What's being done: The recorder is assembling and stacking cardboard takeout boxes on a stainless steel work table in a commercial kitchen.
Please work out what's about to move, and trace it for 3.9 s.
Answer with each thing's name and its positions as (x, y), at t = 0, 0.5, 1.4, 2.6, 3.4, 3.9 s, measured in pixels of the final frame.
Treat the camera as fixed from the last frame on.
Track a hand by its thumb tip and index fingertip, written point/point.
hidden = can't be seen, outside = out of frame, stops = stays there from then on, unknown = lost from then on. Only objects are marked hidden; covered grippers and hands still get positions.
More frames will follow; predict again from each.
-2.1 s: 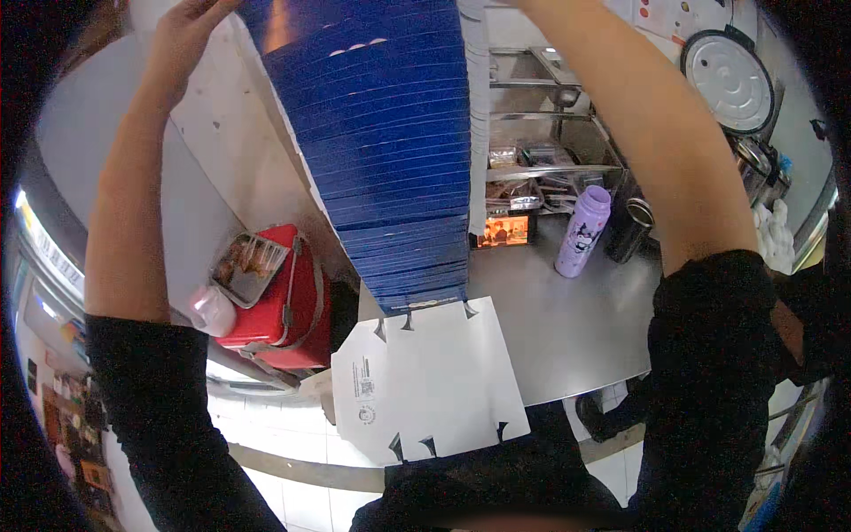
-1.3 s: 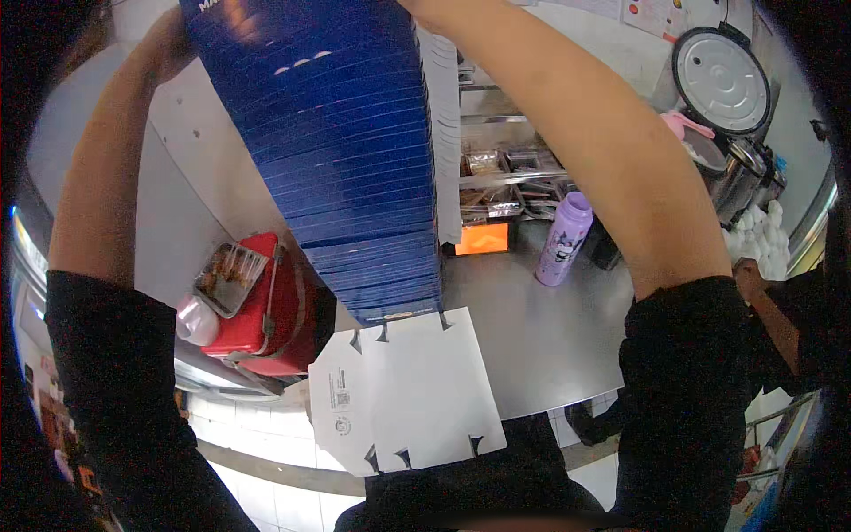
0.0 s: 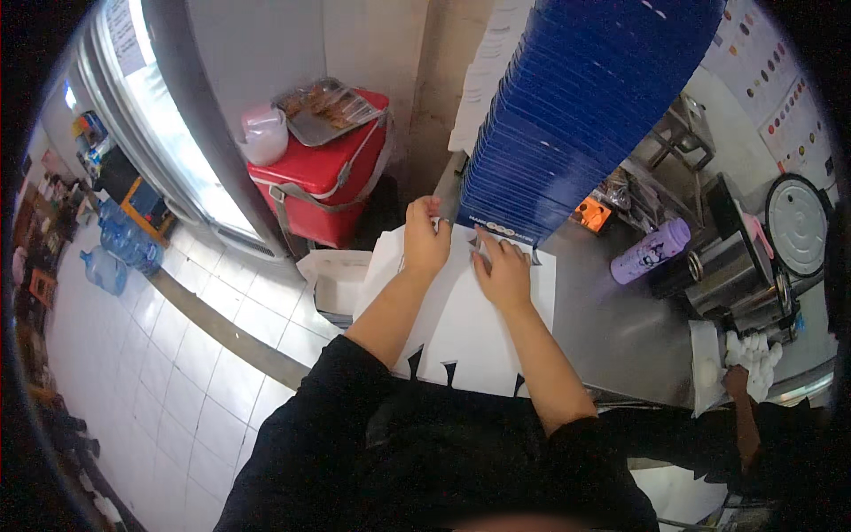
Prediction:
right hand: (475, 257)/(478, 228) (476, 252)/(488, 213) (482, 247)/(502, 207) (497, 237)/(509, 198) (500, 227)/(513, 186) (506, 225)/(517, 185)

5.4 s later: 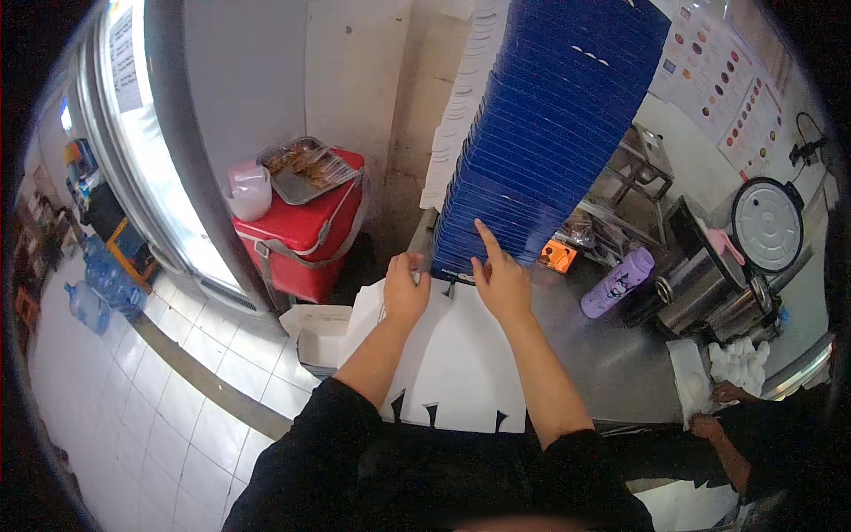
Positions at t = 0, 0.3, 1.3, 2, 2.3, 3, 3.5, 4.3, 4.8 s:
right hand: (477, 260)/(482, 220) (484, 257)/(490, 219) (495, 244)/(504, 202) (494, 232)/(503, 191) (495, 226)/(508, 184) (500, 214)/(515, 171) (499, 204)/(512, 159) (504, 195)/(523, 149) (518, 192)/(543, 145)

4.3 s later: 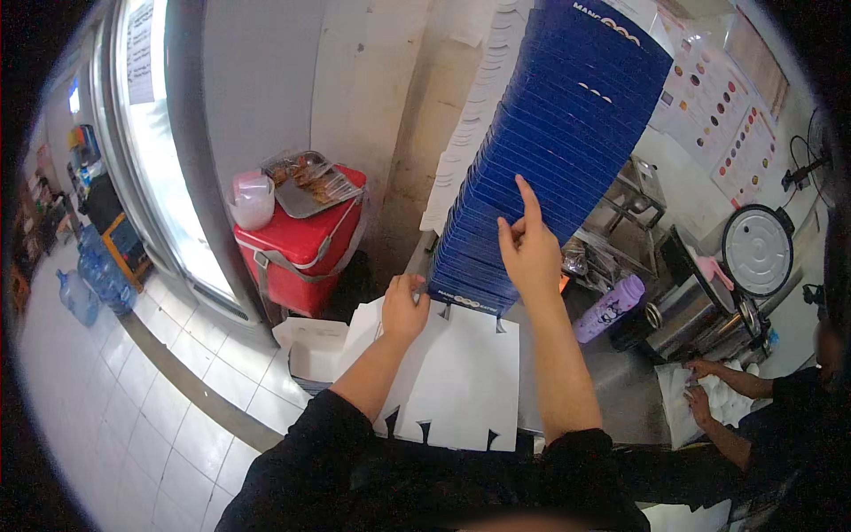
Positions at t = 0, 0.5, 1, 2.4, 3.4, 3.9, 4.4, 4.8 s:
right hand: (505, 222)/(525, 178) (518, 219)/(544, 175) (513, 206)/(537, 160) (549, 192)/(575, 149) (546, 173)/(568, 128) (546, 164)/(571, 117) (561, 156)/(589, 108) (557, 143)/(578, 92)

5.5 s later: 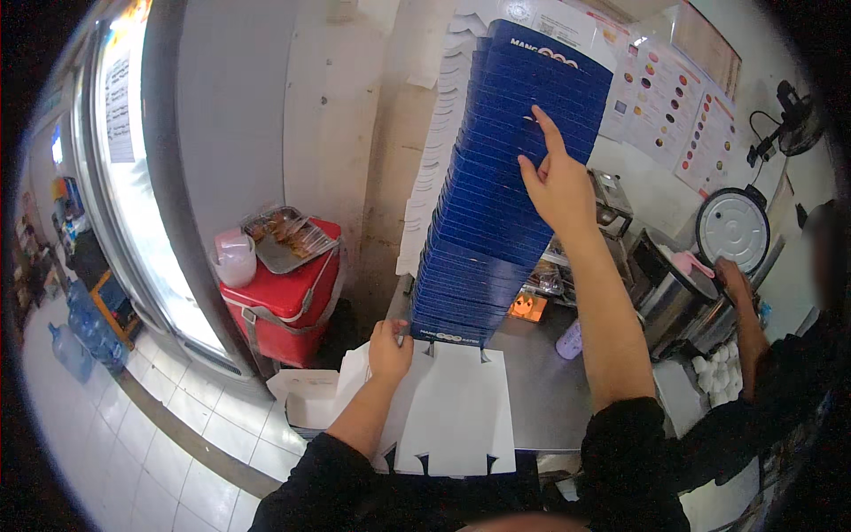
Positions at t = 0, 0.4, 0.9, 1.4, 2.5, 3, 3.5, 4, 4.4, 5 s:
flat white cardboard box blank: (429, 408) (429, 408) (429, 408) (429, 408) (429, 408) (429, 408) (434, 435) (438, 434) (441, 434) (446, 433)
stack of flat white box blanks: (429, 411) (429, 411) (429, 411) (429, 411) (429, 411) (429, 411) (435, 438) (439, 436) stops
left hand: (406, 337)/(401, 326) (406, 337)/(402, 325) (406, 338)/(401, 325) (406, 338)/(402, 326) (408, 339)/(403, 327) (441, 369)/(436, 346) (457, 401)/(446, 364) (461, 394)/(456, 368) (463, 395)/(456, 364) (466, 399)/(463, 363)
right hand: (525, 162)/(540, 111) (530, 156)/(543, 104) (534, 151)/(548, 99) (538, 140)/(553, 91) (547, 109)/(559, 62) (508, 350)/(505, 331) (486, 397)/(496, 374) (496, 389)/(508, 372) (501, 387)/(513, 366) (497, 410)/(505, 388)

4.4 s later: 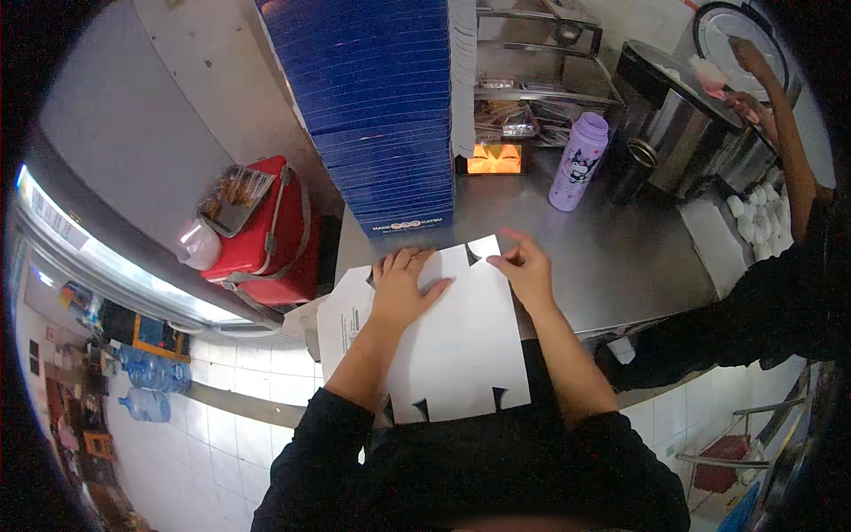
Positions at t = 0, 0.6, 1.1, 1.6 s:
left hand: (447, 284)/(430, 251) (450, 288)/(436, 249) (452, 288)/(435, 242) (411, 276)/(404, 267)
right hand: (490, 264)/(499, 235) (488, 295)/(489, 267) (482, 289)/(471, 282) (488, 268)/(493, 246)

